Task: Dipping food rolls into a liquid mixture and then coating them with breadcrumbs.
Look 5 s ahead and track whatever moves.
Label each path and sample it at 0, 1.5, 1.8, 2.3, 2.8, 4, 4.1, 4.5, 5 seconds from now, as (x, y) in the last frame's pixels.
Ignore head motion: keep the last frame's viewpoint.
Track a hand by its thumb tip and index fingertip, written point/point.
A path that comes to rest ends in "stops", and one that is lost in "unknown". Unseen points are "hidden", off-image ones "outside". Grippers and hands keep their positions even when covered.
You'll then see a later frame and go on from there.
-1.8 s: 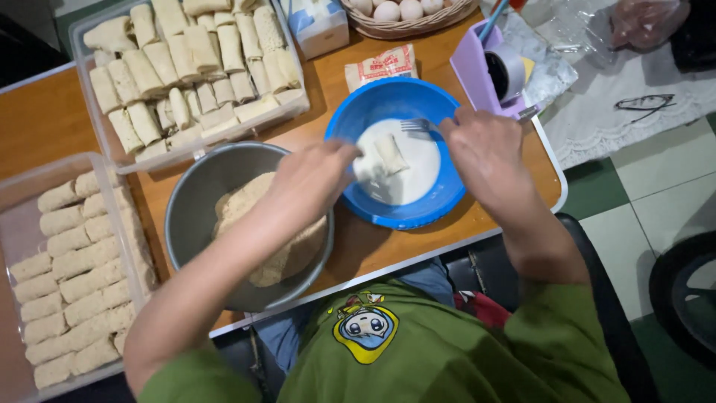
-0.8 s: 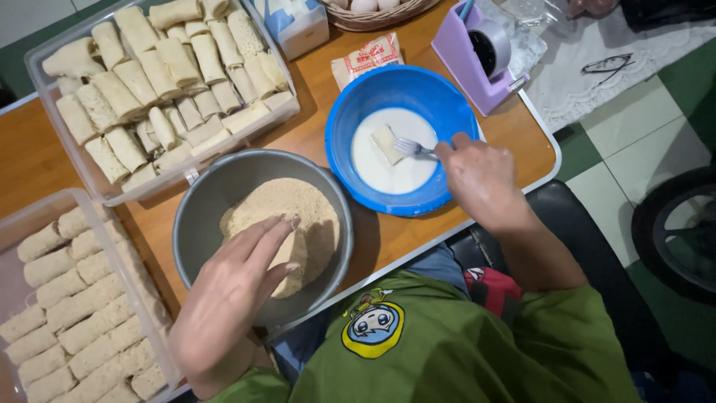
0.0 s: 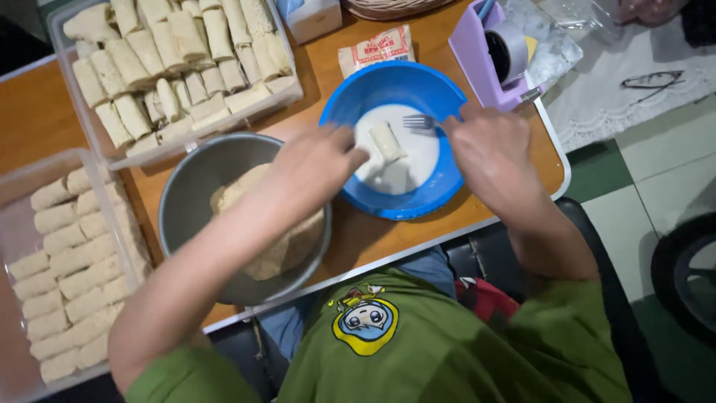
metal fork: (431, 123) (421, 170) (402, 173) (430, 110) (415, 129) (414, 107) (409, 108) (428, 146) (418, 185)
pale food roll: (387, 142) (389, 160) (383, 156) (397, 136) (391, 140) (392, 132) (391, 130) (385, 145) (402, 175)
left hand: (344, 167)/(354, 159) (357, 152)/(361, 147) (358, 148)/(362, 143) (356, 144)/(364, 134) stops
right hand: (459, 134)/(456, 130) (458, 186)/(451, 175) (434, 197)/(431, 187) (460, 122)/(458, 121) (439, 137)/(434, 133) (435, 112)/(435, 111) (435, 115)/(435, 113) (458, 148)/(451, 146) (451, 200)/(448, 193)

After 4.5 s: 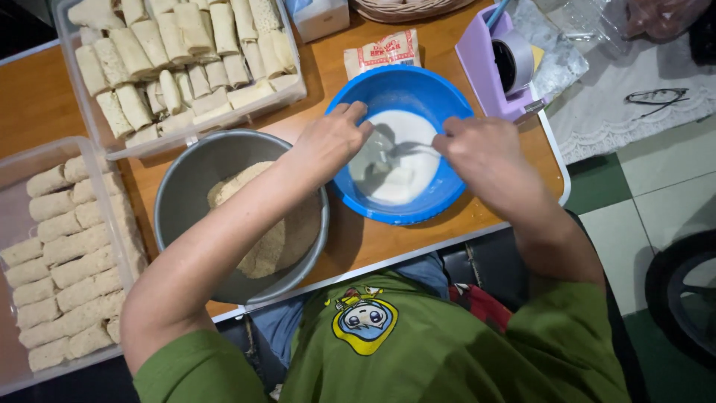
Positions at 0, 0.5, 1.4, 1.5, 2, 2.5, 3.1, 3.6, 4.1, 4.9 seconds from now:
metal fork: (423, 148) (411, 186) (431, 115) (430, 119) (419, 148) (403, 178) (428, 145) (405, 154) (401, 160) (423, 159)
pale food roll: (380, 146) (396, 176) (393, 139) (393, 139) (379, 152) (376, 158) (378, 158) (375, 158) (371, 170) (376, 175)
left hand: (353, 139)/(360, 130) (352, 140)/(360, 130) (350, 133)/(360, 124) (352, 132)/(360, 122) (354, 131)/(361, 120) (353, 132)/(362, 119) (359, 133)/(361, 129) (359, 135)/(361, 133) (364, 138)/(364, 134) (359, 159)/(362, 157)
right hand: (452, 152)/(446, 149) (443, 202)/(440, 196) (458, 128)/(456, 124) (456, 131)/(454, 127) (447, 160)/(441, 155) (438, 200)/(426, 183) (459, 163)/(453, 156) (433, 166)/(428, 160) (434, 174)/(426, 169) (457, 179)/(451, 173)

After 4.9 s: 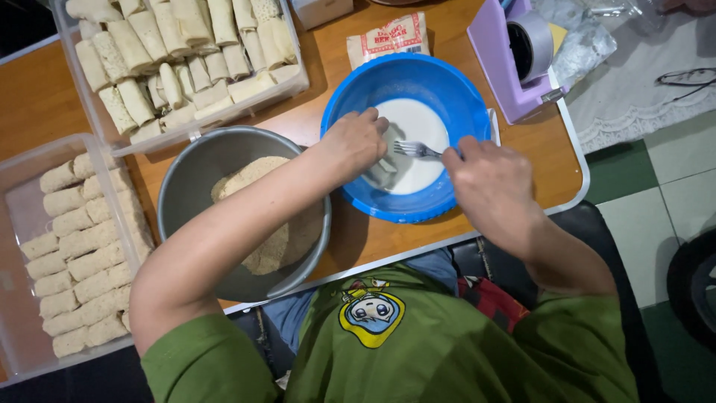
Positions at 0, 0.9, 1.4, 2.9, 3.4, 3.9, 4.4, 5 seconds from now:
metal fork: (428, 152) (431, 151) (427, 142) (404, 145) (419, 149) (429, 158) (431, 159) (425, 148)
pale food roll: (380, 169) (389, 164) (392, 154) (368, 156) (381, 158) (391, 162) (399, 149) (401, 137)
left hand: (364, 152)/(367, 150) (374, 148)/(368, 151) (381, 140)/(374, 144) (362, 137)/(363, 139) (371, 143)/(375, 140) (370, 160)/(381, 149) (382, 159)/(403, 136) (391, 149)/(402, 127)
right hand: (464, 173)/(457, 167) (462, 175)/(459, 169) (453, 162)/(451, 157) (421, 147)/(417, 145) (433, 151)/(429, 144) (450, 157)/(444, 150) (459, 155)/(454, 152) (442, 146)/(436, 143)

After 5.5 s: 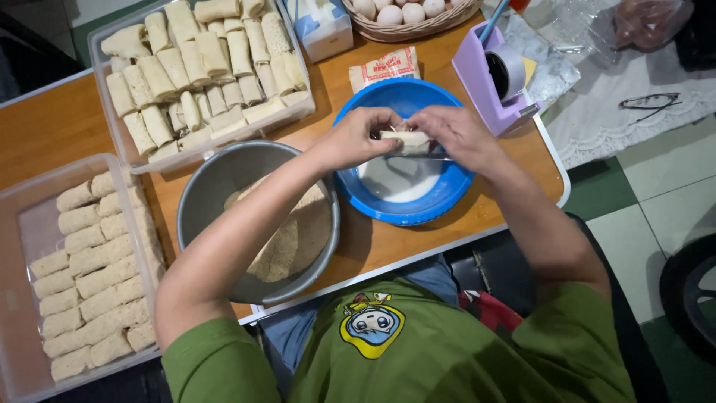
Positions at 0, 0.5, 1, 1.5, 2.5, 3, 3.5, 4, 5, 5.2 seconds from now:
pale food roll: (405, 142) (407, 130) stops
left hand: (399, 144)/(403, 137) (402, 136)/(398, 121) (401, 129)/(397, 120) (405, 130)/(401, 120) (406, 143)/(403, 116) (405, 142)/(403, 117) (404, 133)/(404, 116) (404, 138)/(402, 117) (397, 120)/(401, 116) (395, 117)/(401, 115)
right hand: (421, 121)/(411, 128) (414, 126)/(409, 121) (412, 144)/(407, 112) (406, 145)/(406, 117) (416, 142)/(409, 119) (414, 139)/(408, 124) (434, 116)/(422, 90) (425, 119)/(413, 115) (410, 141)/(406, 105) (408, 153)/(402, 111)

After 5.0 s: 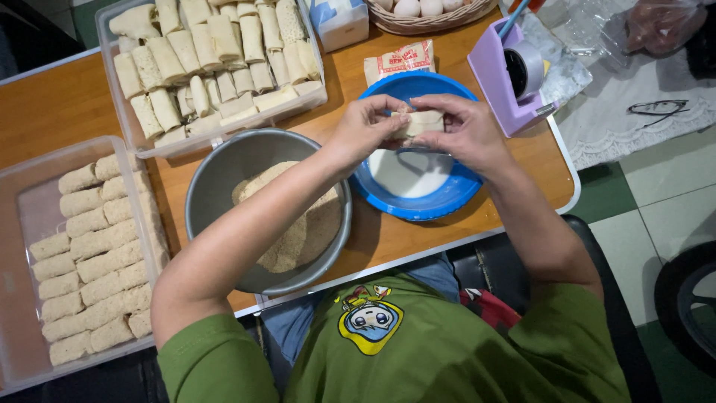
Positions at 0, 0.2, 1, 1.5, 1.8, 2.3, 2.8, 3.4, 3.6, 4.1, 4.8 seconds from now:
pale food roll: (418, 124) (419, 126) (418, 125) (418, 122) (415, 126) (416, 127) (407, 138) (282, 175) (287, 184) (288, 195) (280, 199)
left hand: (404, 117)/(408, 113) (402, 113)/(408, 111) (410, 130)/(409, 115) (410, 126)/(412, 109) (410, 132)/(412, 110) (417, 139)/(418, 118) (397, 143)/(403, 126) (282, 184)/(279, 165) (280, 192)/(280, 181) (266, 205)/(265, 191) (261, 201)/(259, 192)
right hand: (418, 139)/(415, 102) (416, 150)/(411, 107) (417, 142)/(414, 107) (428, 121)/(421, 106) (420, 148)/(413, 123) (421, 146)/(418, 135) (427, 161)/(416, 119) (347, 149)/(328, 129) (314, 160)/(297, 145) (337, 192)/(326, 170) (299, 173)/(290, 168)

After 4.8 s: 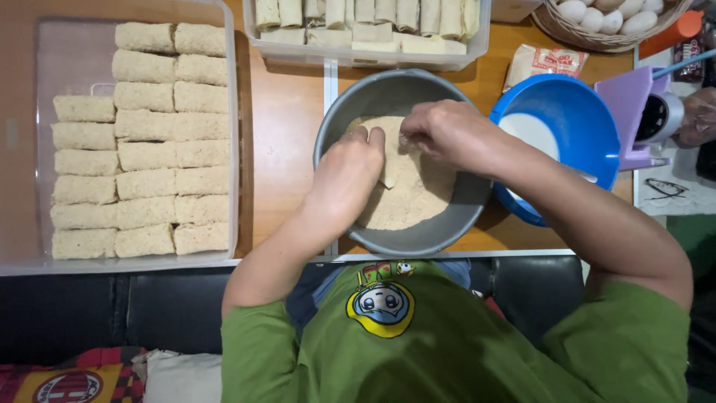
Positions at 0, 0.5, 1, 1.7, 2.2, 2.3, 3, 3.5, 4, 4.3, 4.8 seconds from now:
left hand: (365, 157)/(367, 147) (371, 153)/(376, 139) (368, 128)/(378, 85) (379, 125)/(398, 86) (379, 125)/(399, 93) (381, 128)/(400, 93) (371, 186)/(371, 153) (361, 160)/(355, 154) (364, 193)/(358, 145) (367, 198)/(364, 142) (370, 190)/(361, 142)
right hand: (417, 145)/(408, 135) (400, 169)/(396, 162) (368, 166)/(363, 152) (406, 170)/(397, 154) (399, 174)/(393, 173) (397, 175)/(391, 174) (436, 194)/(433, 161) (405, 161)/(403, 146) (407, 180)/(370, 138) (407, 176)/(378, 149) (426, 185)/(420, 156)

